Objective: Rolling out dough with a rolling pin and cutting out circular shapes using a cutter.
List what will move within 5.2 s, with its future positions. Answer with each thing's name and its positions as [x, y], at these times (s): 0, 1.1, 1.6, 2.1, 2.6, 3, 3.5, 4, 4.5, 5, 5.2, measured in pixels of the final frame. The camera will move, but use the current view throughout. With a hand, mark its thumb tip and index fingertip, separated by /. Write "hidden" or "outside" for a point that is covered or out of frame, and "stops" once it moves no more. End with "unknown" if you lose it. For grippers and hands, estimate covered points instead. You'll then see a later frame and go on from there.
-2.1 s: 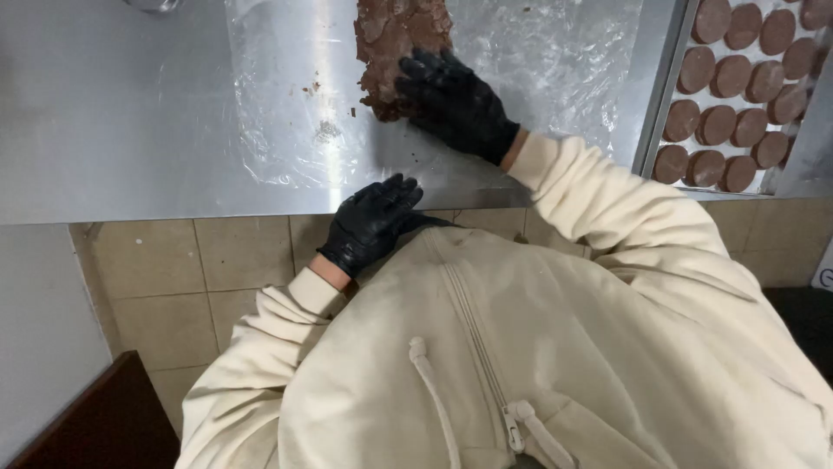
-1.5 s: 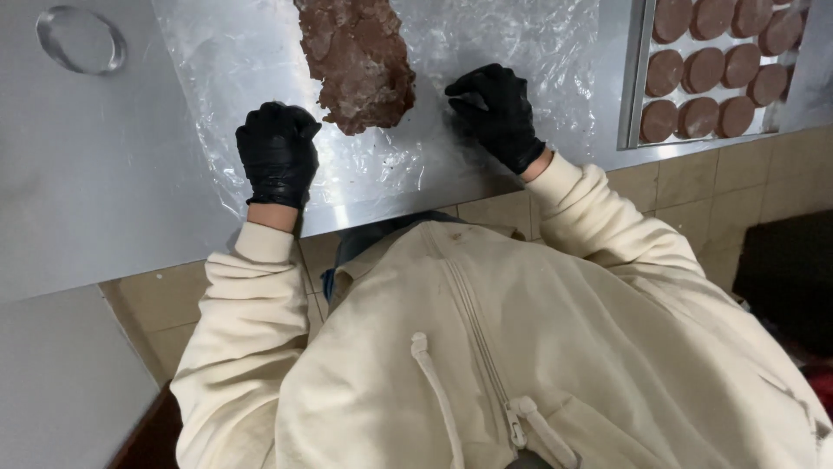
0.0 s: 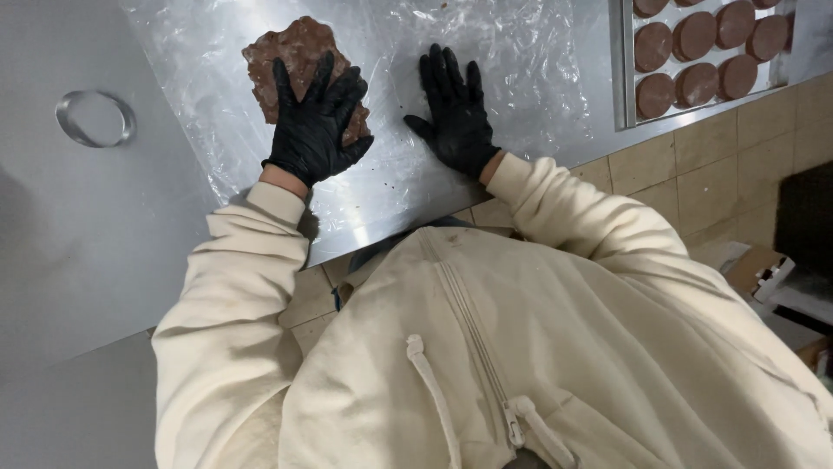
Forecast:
brown chocolate dough: [306, 81] [306, 81] [306, 81] [306, 81] [306, 81] [306, 81] [306, 81] [306, 81] [310, 33] [369, 39] [394, 48]
clear plastic sheet: [364, 85] [364, 85] [364, 85] [363, 85] [327, 85] [333, 91] [336, 90] [300, 63] [289, 52] [363, 74] [378, 75]
left hand: [369, 138]/[357, 82] [319, 164]/[253, 85] [317, 165]/[257, 94] [366, 155]/[337, 108] [353, 66]/[360, 52] [288, 78]/[283, 89] [273, 86]/[254, 77] [362, 79]/outside [360, 64]/outside [372, 115]/[329, 48] [379, 92]/[340, 30]
right hand: [407, 119]/[422, 54] [346, 99]/[350, 88] [465, 56]/[477, 35] [561, 77]/[571, 74] [351, 137]/[353, 106] [362, 74]/[347, 36] [379, 81]/outside [381, 62]/outside [341, 156]/[339, 93] [414, 92]/[407, 31] [417, 78]/[406, 27]

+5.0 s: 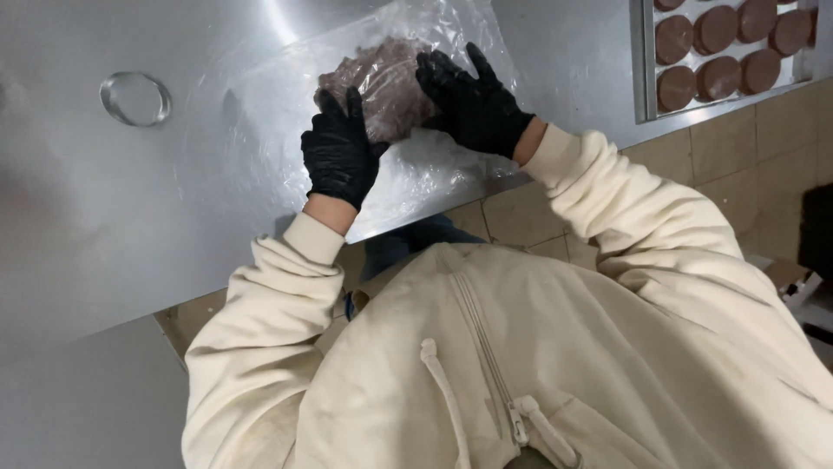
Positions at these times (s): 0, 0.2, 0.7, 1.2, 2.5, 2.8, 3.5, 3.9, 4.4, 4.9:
brown chocolate dough: [380, 89] [401, 96] [403, 108] stops
clear plastic sheet: [377, 115] [390, 116] [410, 126] stops
wooden rolling pin: outside outside outside outside outside [106, 229] [322, 139] [319, 110] [319, 110] [300, 128]
left hand: [387, 147]/[349, 89] [394, 126]/[359, 73] [410, 120]/[383, 64] [379, 113]/[333, 50] [179, 275]/[146, 279] [195, 323]/[156, 310] [262, 165]/[269, 133] [278, 139]/[244, 110] [277, 106]/[251, 63] [276, 130]/[226, 89]
right hand: [426, 126]/[420, 71] [429, 113]/[419, 68] [400, 123]/[394, 58] [384, 129]/[420, 43] [349, 153]/[335, 136] [380, 194]/[370, 173] [465, 82]/[473, 87] [448, 68]/[446, 46] [429, 51]/outside [467, 60]/[466, 26]

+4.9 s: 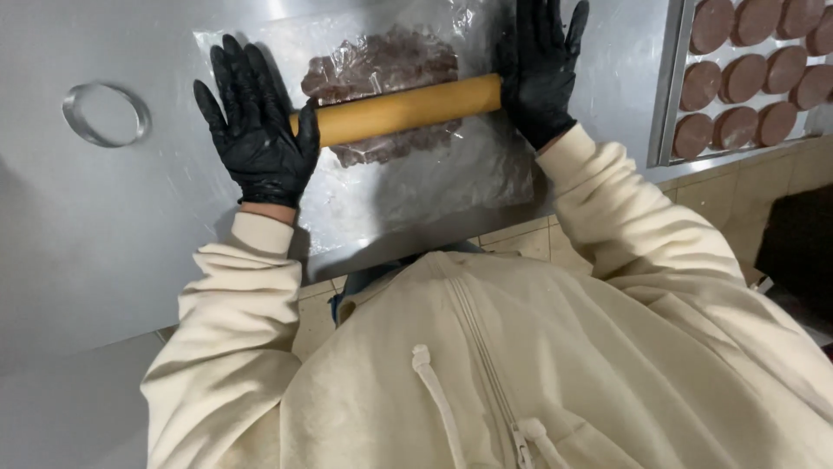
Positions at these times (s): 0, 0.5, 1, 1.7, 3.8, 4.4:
wooden rolling pin: [401, 111] [407, 171] [391, 219] [400, 216] [394, 58] [395, 85]
left hand: [312, 106]/[256, 51] [342, 197]/[298, 160] [335, 246]/[304, 203] [335, 225]/[308, 216] [290, 28]/outside [318, 105]/[264, 53]
right hand: [518, 44]/[525, 6] [511, 136]/[514, 102] [494, 154]/[493, 149] [495, 154]/[495, 149] unknown

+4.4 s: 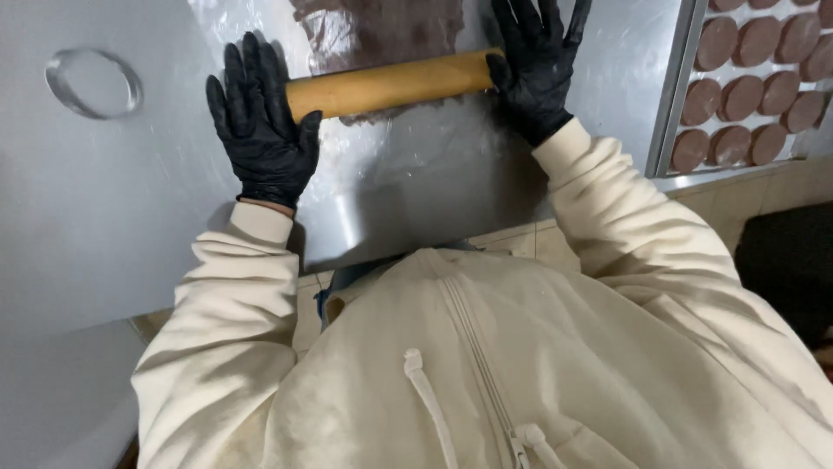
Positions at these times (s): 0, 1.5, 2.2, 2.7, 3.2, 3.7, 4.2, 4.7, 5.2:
wooden rolling pin: [394, 85] outside [359, 10] [377, 118] [380, 116] [387, 110] [392, 138] [385, 155] [385, 78]
left hand: [315, 105]/[262, 50] outside [314, 22]/outside [328, 143]/[309, 91] [318, 83]/[272, 25] [316, 56]/outside [338, 111]/[292, 59] [340, 172]/[322, 127] [331, 67]/[298, 26]
right hand: [489, 51]/[499, 4] outside outside [442, 119]/[447, 68] [445, 64]/[462, 27] [437, 56]/outside [439, 117]/[459, 40] [455, 142]/[451, 105] [458, 20]/[472, 19]

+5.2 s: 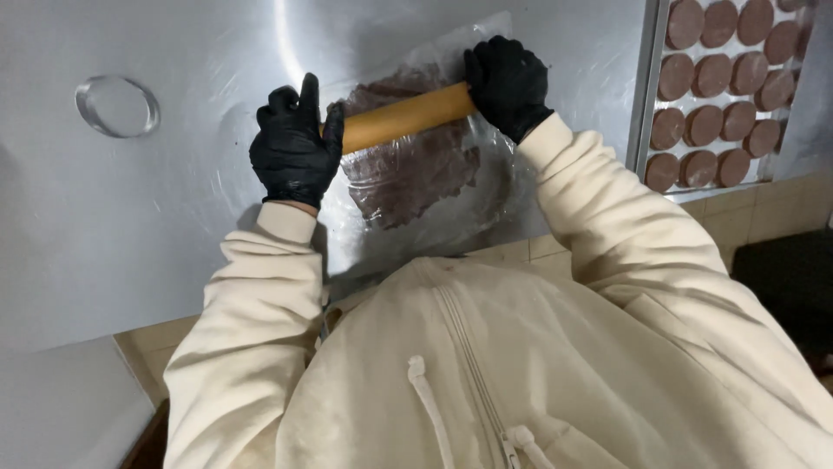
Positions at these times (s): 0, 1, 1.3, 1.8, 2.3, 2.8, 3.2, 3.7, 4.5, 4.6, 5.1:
wooden rolling pin: [397, 120] [419, 141] [419, 157] [422, 168] [423, 185] [401, 127] [396, 88] [389, 56] [393, 108] [389, 117] [395, 155]
left hand: [344, 113]/[312, 73] [357, 169]/[335, 134] [348, 159]/[332, 141] [371, 193]/[333, 140] [384, 237]/[375, 199] [361, 161]/[320, 108] [347, 102]/[308, 57] [317, 31]/outside [363, 160]/[328, 107] [364, 181]/[334, 130] [320, 154]/[321, 121]
right hand: [470, 62]/[483, 60] [480, 66]/[498, 69] [485, 72]/[489, 65] [504, 87]/[493, 48] [499, 153]/[505, 111] [473, 81]/[475, 39] [475, 31]/outside outside [458, 97]/[479, 44] [457, 112]/[479, 62] [461, 184]/[472, 154]

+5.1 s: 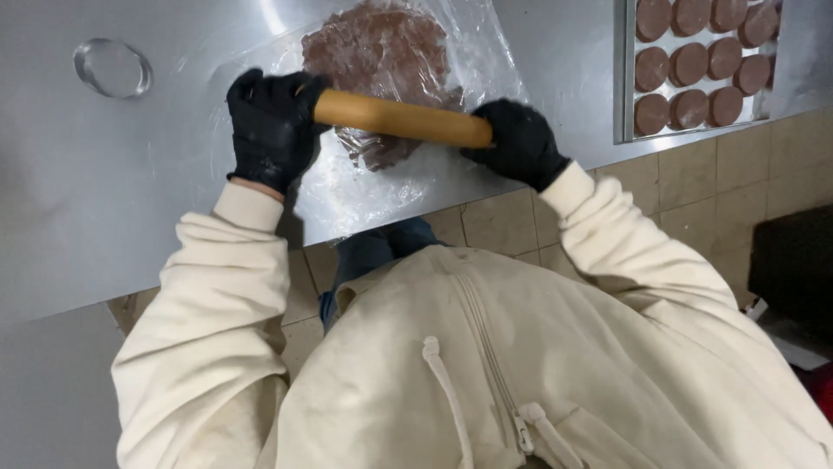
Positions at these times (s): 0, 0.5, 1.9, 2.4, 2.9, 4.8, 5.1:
brown chocolate dough: [380, 85] [384, 90] [445, 163] stops
clear plastic sheet: [377, 102] [384, 105] [432, 160] stops
wooden rolling pin: [397, 120] [448, 78] [372, 194] [393, 158] [405, 194] [443, 115] [447, 140]
left hand: [322, 119]/[325, 82] [351, 132]/[322, 62] [343, 143]/[325, 89] [361, 109]/[343, 49] [370, 186]/[354, 127] [396, 60]/[361, 23] [402, 110]/[364, 50]
right hand: [461, 151]/[471, 121] [477, 170]/[483, 160] [440, 202]/[469, 162] unknown

